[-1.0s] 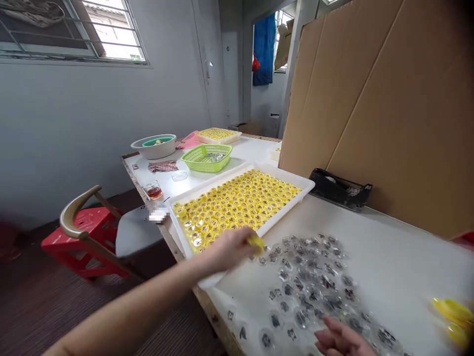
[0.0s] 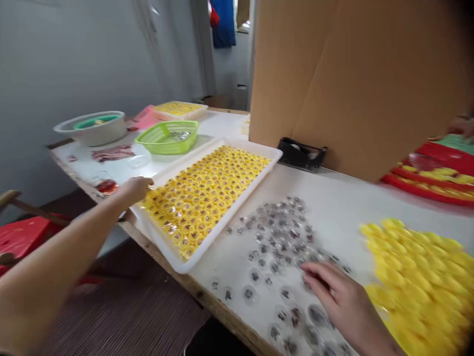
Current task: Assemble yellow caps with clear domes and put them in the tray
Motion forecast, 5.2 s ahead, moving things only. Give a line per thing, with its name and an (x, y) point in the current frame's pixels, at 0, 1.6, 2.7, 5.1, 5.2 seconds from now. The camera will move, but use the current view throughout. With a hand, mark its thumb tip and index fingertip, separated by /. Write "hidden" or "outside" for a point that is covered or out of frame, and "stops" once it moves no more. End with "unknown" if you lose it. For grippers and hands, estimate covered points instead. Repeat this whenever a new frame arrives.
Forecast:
yellow cap: hidden (331, 241) (304, 268) (166, 174) (163, 177)
left hand: (152, 189)/(154, 186) (335, 253)/(332, 241) (308, 281)/(310, 261) (173, 178)/(170, 173) (168, 179)/(165, 175)

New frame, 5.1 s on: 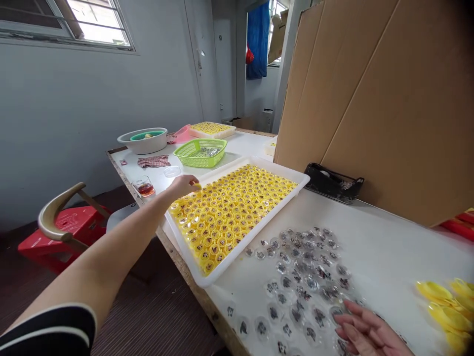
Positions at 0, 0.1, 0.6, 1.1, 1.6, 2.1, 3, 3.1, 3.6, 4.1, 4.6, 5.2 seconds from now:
yellow cap: hidden hidden hidden hidden hidden hidden (330, 300) (333, 309) (338, 321) (341, 331) (346, 334) (344, 338)
clear printed dome: hidden hidden hidden hidden hidden hidden (353, 321) (350, 320) (342, 320) (345, 333) (351, 335) (346, 338)
left hand: (202, 190)/(199, 185) (197, 190)/(195, 186) (189, 192)/(189, 189) (194, 194)/(194, 193) (319, 269)/(324, 261) outside (339, 315)/(326, 292) (342, 325)/(329, 301) (352, 343)/(337, 317) outside/(340, 319) (348, 334)/(351, 315) (343, 318)/(344, 326)

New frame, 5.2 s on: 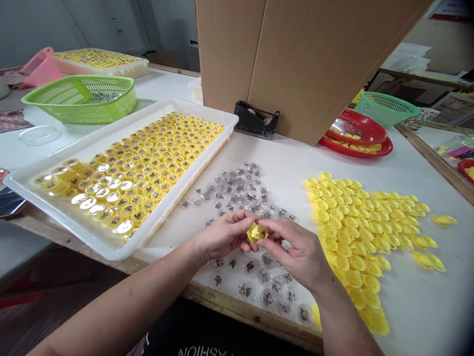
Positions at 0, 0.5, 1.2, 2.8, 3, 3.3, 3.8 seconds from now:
yellow cap: (257, 233) (256, 233) (256, 238) (65, 170) (65, 175) hidden hidden
clear printed dome: (258, 232) (258, 232) (257, 237) (65, 170) (65, 175) hidden hidden
left hand: (256, 220)/(259, 225) (255, 221)/(257, 225) (257, 223)/(257, 230) (65, 189)/(76, 180) (61, 193)/(76, 187) (60, 191)/(79, 190) (70, 182)/(81, 175)

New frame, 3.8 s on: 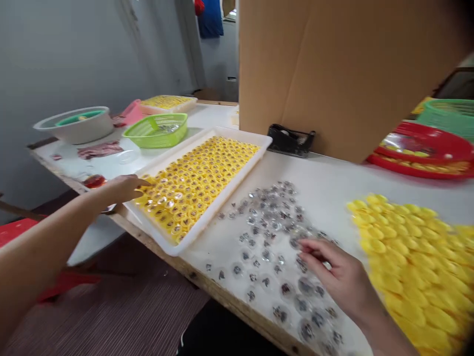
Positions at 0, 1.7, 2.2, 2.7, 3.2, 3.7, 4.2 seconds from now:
yellow cap: hidden (381, 307) (283, 233) (297, 245) (300, 248) (300, 245) (295, 244)
clear printed dome: hidden hidden (308, 249) (301, 247) (303, 247) (301, 244) (297, 244)
left hand: (148, 191)/(153, 187) (379, 315)/(389, 306) (288, 242)/(286, 226) (301, 254)/(304, 245) (303, 259)/(305, 241) (303, 254)/(306, 240) (300, 250)/(298, 238)
right hand: (304, 255)/(299, 247) (261, 277)/(259, 263) (310, 255)/(308, 248) (305, 247)/(301, 242) (307, 256)/(302, 241) (309, 251)/(301, 239) (302, 253)/(302, 238)

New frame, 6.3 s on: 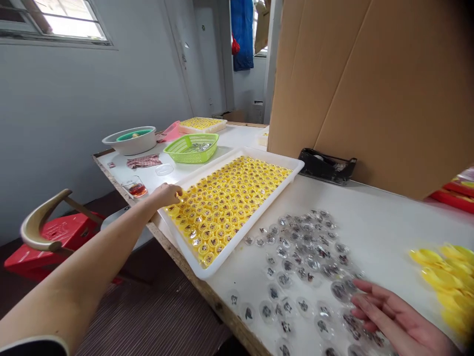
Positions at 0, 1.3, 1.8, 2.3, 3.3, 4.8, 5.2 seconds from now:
yellow cap: hidden outside outside outside outside (376, 337) (376, 336)
left hand: (177, 200)/(179, 196) outside outside outside outside/(396, 355) (378, 349)/(369, 327) (378, 347)/(369, 325)

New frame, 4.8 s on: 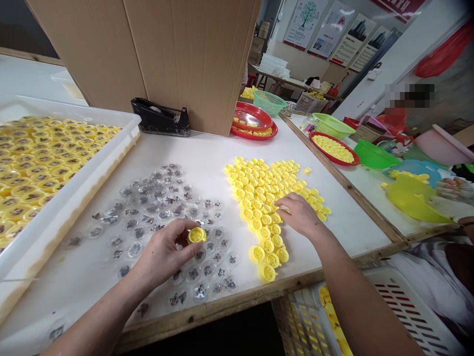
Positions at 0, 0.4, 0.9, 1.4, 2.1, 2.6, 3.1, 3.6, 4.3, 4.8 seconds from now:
yellow cap: (197, 235) (196, 235) (196, 235) (164, 230) (166, 234) (175, 236) (169, 246) (168, 242) (171, 240) (172, 238)
clear printed dome: hidden hidden hidden (198, 223) (202, 225) (193, 231) (175, 242) (172, 240) (175, 239) (176, 237)
left hand: (199, 241)/(198, 231) (198, 240)/(198, 230) (199, 240)/(198, 230) (174, 235)/(171, 222) (174, 244)/(175, 228) (177, 242)/(189, 228) (173, 238)/(176, 234) (172, 227)/(180, 236) (174, 230)/(190, 234) (179, 236)/(190, 240)
right hand: (279, 209)/(273, 207) (270, 208)/(270, 209) (270, 207)/(269, 206) (214, 231)/(208, 232) (205, 231)/(202, 222) (200, 237)/(194, 223) (181, 248)/(171, 236) (179, 246)/(167, 235) (180, 244)/(173, 232) (180, 241)/(175, 235)

